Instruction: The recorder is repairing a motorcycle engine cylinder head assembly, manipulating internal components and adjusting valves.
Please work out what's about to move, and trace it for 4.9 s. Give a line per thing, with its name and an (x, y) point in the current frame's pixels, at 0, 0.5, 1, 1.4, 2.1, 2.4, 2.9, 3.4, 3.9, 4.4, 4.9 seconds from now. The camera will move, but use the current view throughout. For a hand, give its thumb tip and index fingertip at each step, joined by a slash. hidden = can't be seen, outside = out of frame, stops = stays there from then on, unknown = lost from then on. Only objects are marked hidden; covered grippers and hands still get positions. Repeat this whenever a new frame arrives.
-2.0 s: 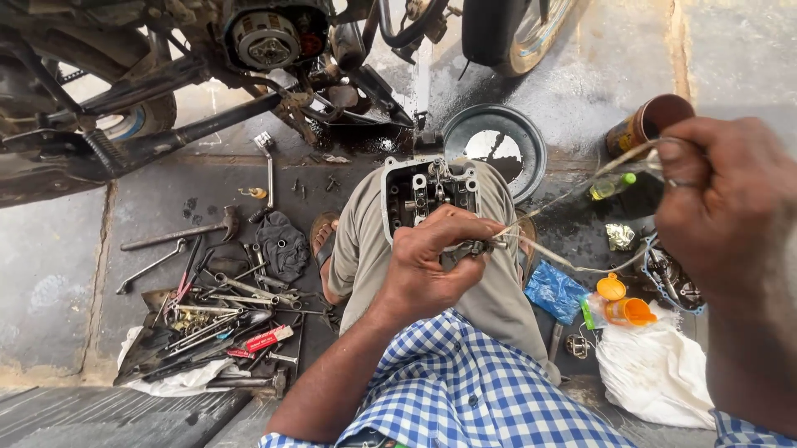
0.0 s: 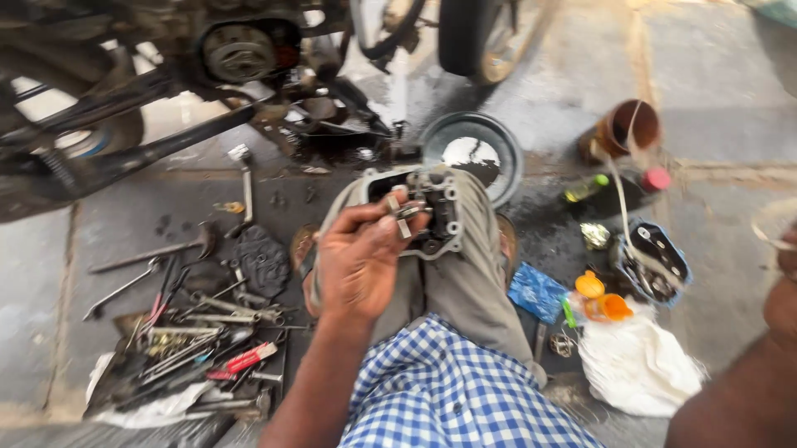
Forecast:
metal rocker arm: (408, 212) (441, 235) (446, 246) (469, 221) (478, 193) (479, 191) (468, 191) (442, 181) (431, 169) (430, 147) (448, 118)
steel rocker shaft: (398, 217) (442, 232) (450, 243) (473, 236) (487, 213) (490, 211) (484, 212) (503, 228) (535, 224) (544, 229) (544, 228)
thin metal pick rod: hidden hidden (481, 295) (529, 252) (519, 288) (506, 280) (505, 285) (541, 313) (589, 296) (600, 294) (600, 287)
left hand: (387, 223)/(379, 212) (439, 244)/(437, 222) (440, 253)/(442, 225) (453, 238)/(460, 212) (471, 207)/(470, 191) (475, 208)/(470, 190) (464, 204)/(461, 190) (436, 194)/(435, 178) (407, 184)/(424, 169) (400, 158)/(430, 163) (433, 135)/(449, 130)

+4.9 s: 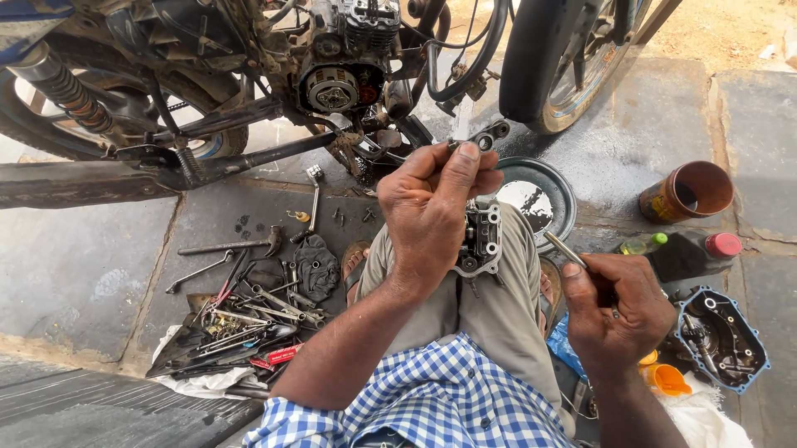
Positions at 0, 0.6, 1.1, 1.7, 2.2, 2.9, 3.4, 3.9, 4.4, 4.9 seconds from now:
metal rocker arm: (482, 139) (490, 154) (491, 159) (455, 225) (449, 245) (460, 257) (465, 265) (472, 263) (475, 260) (479, 257)
steel rocker shaft: (564, 250) (557, 227) (535, 197) (565, 233) (553, 263) hidden hidden hidden hidden hidden
thin metal pick rod: (614, 311) (618, 304) (588, 269) (635, 260) (626, 272) (538, 284) (533, 290) (541, 295) stops
left hand: (467, 151)/(482, 150) (483, 171)/(480, 163) (481, 173)/(481, 164) (449, 237)/(449, 222) (444, 258)/(444, 243) (446, 268)/(450, 255) (452, 275)/(455, 257) (449, 271)/(457, 254) (451, 273)/(460, 252) (453, 260)/(453, 252)
right hand: (574, 265)/(583, 262) (569, 243)/(578, 248) (545, 214)/(553, 213) (588, 245)/(581, 242) (577, 268)/(570, 267) (483, 277)/(482, 247) (483, 279)/(479, 258) (489, 279)/(487, 260) (495, 277)/(493, 257) (492, 273)/(491, 252)

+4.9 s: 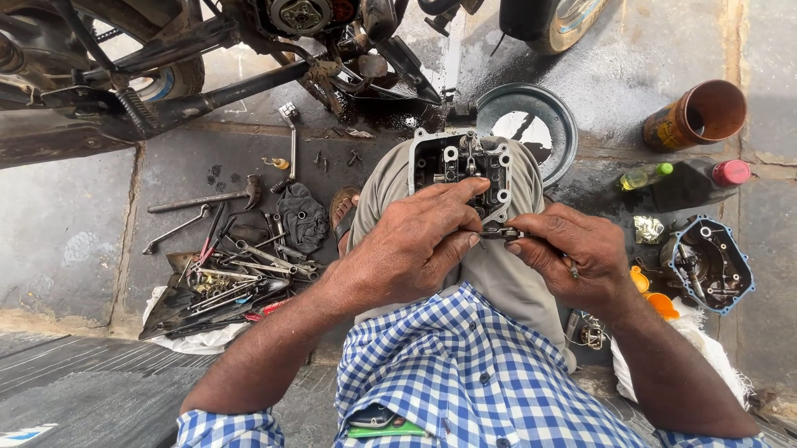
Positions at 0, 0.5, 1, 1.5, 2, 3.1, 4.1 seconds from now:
motorcycle cylinder head: (461, 172) (461, 172) (461, 172) (461, 172) (446, 184) (439, 181) (448, 181)
metal rocker arm: (501, 233) (507, 201) (501, 209) (486, 211) (472, 217) (464, 212) (466, 213)
thin metal pick rod: (573, 269) (598, 223) (588, 217) (556, 204) (527, 193) (491, 195) (605, 195)
left hand: (473, 242)/(473, 231) (492, 217)/(485, 197) (476, 221)/(478, 200) (473, 243)/(463, 200) (466, 245)/(454, 225) (465, 233)/(453, 233) (469, 226)/(458, 225)
right hand: (512, 248)/(512, 224) (520, 217)/(521, 190) (513, 222)/(512, 197) (503, 217)/(495, 192) (488, 212)/(470, 197) (479, 208)/(453, 193) (576, 168)/(562, 171)

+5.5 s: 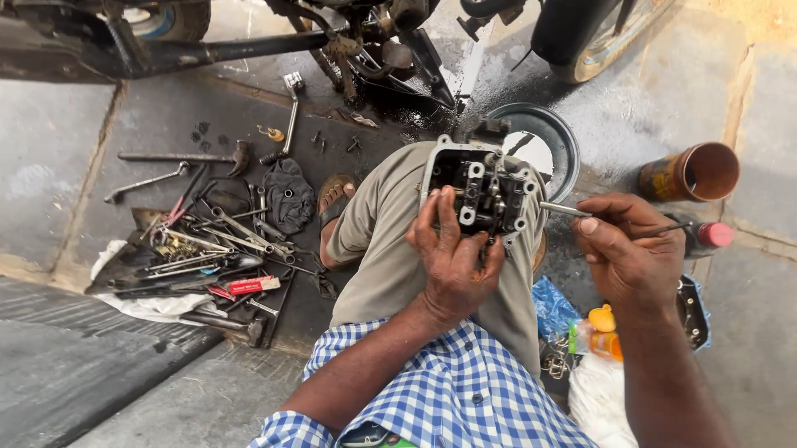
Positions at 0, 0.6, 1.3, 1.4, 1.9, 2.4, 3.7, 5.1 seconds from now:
motorcycle cylinder head: (483, 189) (468, 187) (465, 184) (465, 184) (465, 178) (466, 177) (496, 191) (499, 197)
metal rocker arm: (493, 218) hidden hidden hidden hidden hidden (510, 226) (513, 225)
steel rocker shaft: (565, 210) (517, 206) (462, 200) (461, 201) hidden hidden (460, 216) (464, 218)
thin metal pick rod: (660, 230) (569, 215) (475, 198) (474, 200) hidden hidden hidden (509, 277)
left hand: (495, 239)/(481, 234) (508, 238)/(492, 231) (513, 236)/(497, 228) (515, 237)/(499, 229) (518, 239)/(504, 229) (517, 238)/(504, 230) (503, 243)/(499, 239) (453, 225)/(455, 216)
right hand: (587, 226)/(587, 207) (462, 190)/(455, 173) (461, 203)/(455, 190) (461, 203)/(454, 192) (464, 209)/(457, 200) (472, 218)/(446, 208) (506, 250)/(517, 239) (503, 247)/(513, 244)

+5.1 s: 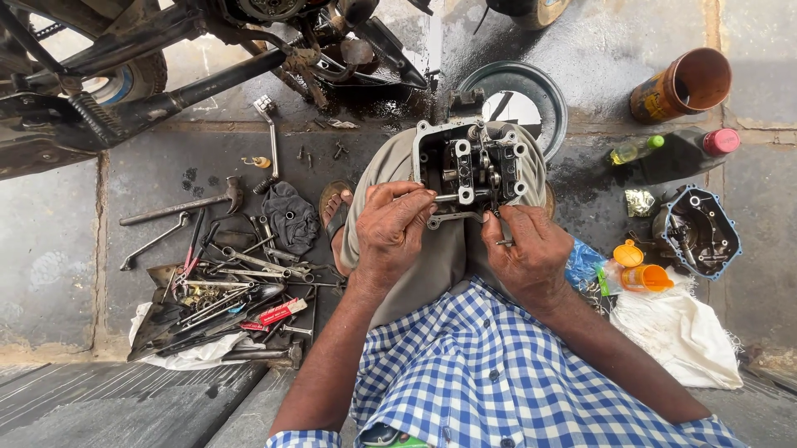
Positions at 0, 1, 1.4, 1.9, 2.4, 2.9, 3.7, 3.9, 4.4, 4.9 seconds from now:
left hand: (436, 207)/(435, 198) (439, 206)/(438, 197) (451, 201)/(444, 201) (449, 204)/(446, 199) (458, 207)/(452, 197) (459, 206)/(450, 198) (463, 205)/(453, 196) stops

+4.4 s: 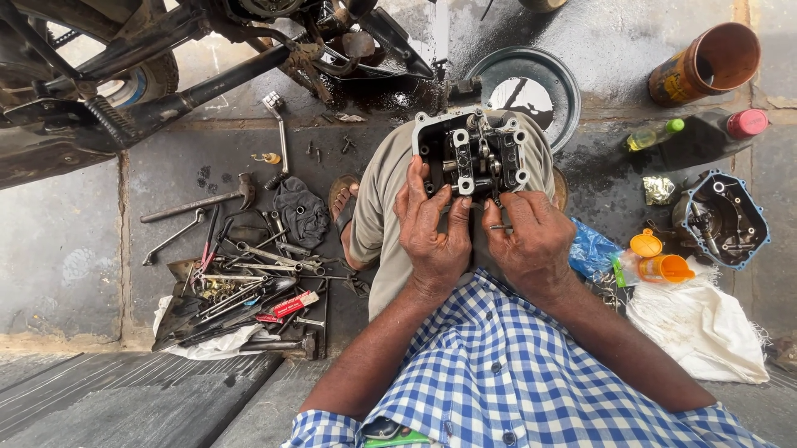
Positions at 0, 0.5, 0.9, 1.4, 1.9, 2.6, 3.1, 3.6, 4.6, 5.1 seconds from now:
motorcycle cylinder head: (470, 157) (470, 158) (474, 158) (470, 158) (471, 166) (482, 178) (472, 158) (462, 150) (465, 129) (463, 125)
thin metal pick rod: (501, 227) (502, 225) (505, 230) hidden hidden hidden hidden (613, 180) (558, 204) (543, 200)
left hand: (464, 200)/(453, 190) (469, 200)/(454, 192) (471, 197)/(455, 193) (472, 201)/(456, 194) (449, 165)/(413, 104) (457, 128)/(462, 117) (416, 160)/(394, 137) (406, 159)/(396, 141) (410, 131)/(383, 114) (414, 135)/(396, 117)
right hand: (489, 206)/(502, 197) (489, 206)/(504, 198) (491, 205)/(504, 200) (488, 206)/(502, 201) (481, 227)/(517, 202) (501, 214)/(539, 171) (505, 159)/(500, 102) (658, 154)/(621, 144) (523, 183)/(528, 170) (512, 174)/(520, 153)

